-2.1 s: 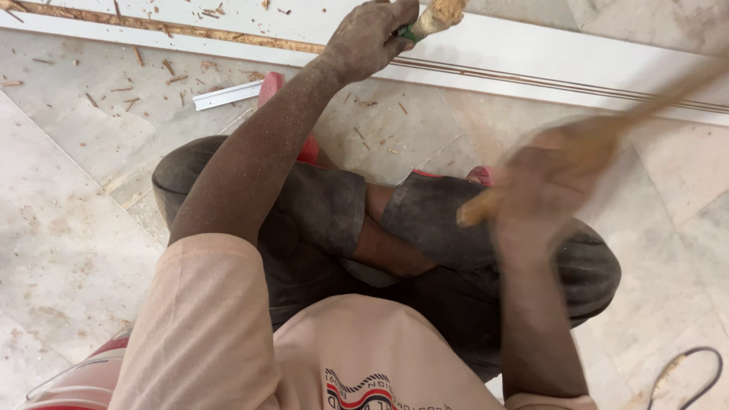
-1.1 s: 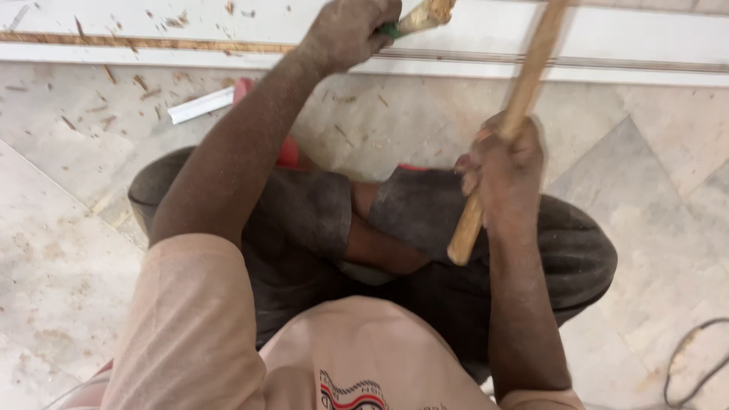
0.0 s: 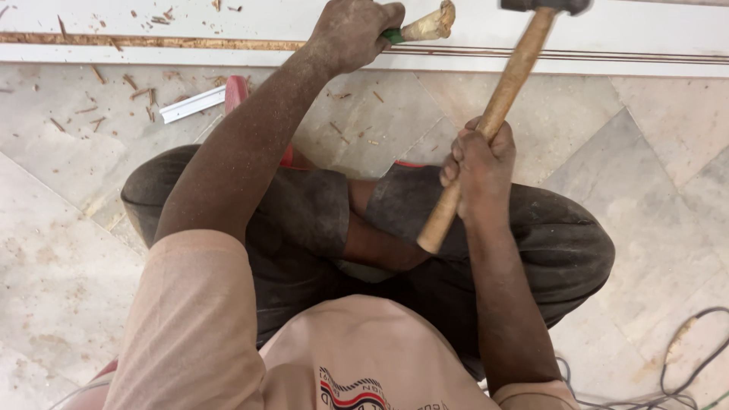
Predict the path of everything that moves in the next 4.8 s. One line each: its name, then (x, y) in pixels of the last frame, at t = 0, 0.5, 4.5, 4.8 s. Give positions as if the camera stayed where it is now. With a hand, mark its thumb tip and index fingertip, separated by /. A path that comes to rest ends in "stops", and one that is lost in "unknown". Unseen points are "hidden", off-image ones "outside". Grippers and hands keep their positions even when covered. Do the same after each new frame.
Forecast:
ball-peen hammer with wooden handle: (496, 112) (497, 133) (511, 128) (497, 128)
right hand: (459, 138)/(461, 131) (473, 141)/(473, 140) (492, 135)/(494, 129) (463, 141)/(468, 133)

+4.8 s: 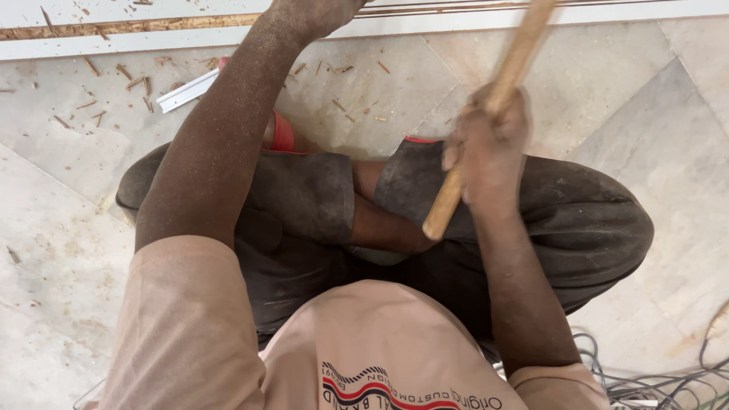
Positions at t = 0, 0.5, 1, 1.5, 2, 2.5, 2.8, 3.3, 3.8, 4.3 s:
ball-peen hammer with wooden handle: (501, 93) (478, 96) (532, 86) (502, 72) (496, 71) (490, 64) (479, 61) (476, 72) stops
right hand: (463, 113)/(467, 103) (460, 113)/(459, 103) (497, 107)/(499, 96) (473, 115)/(472, 102) (468, 112)/(468, 98) (461, 110)/(461, 99) (452, 116)/(452, 103) stops

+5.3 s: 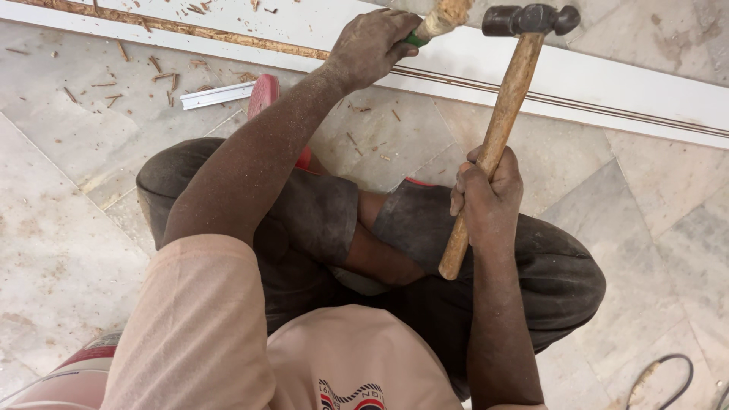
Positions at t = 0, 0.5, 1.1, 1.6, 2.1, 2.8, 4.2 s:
ball-peen hammer with wooden handle: (498, 132) (507, 129) (548, 135) (544, 138) (513, 145) (545, 150) (536, 139)
chisel with green and wooden handle: (418, 38) (418, 40) (415, 29) (418, 40) (434, 47) (433, 64) (411, 44)
left hand: (419, 51)/(417, 29) (418, 51)/(416, 26) (414, 54)/(412, 33) (415, 58)/(419, 36) (424, 60)/(425, 46) (423, 68)/(428, 56) (406, 57)/(411, 35)
right hand: (470, 167)/(470, 158) (490, 164)/(493, 155) (519, 158)/(522, 152) (508, 160)/(511, 153) (487, 161)/(490, 158) (504, 163)/(504, 157) (511, 148)/(511, 144)

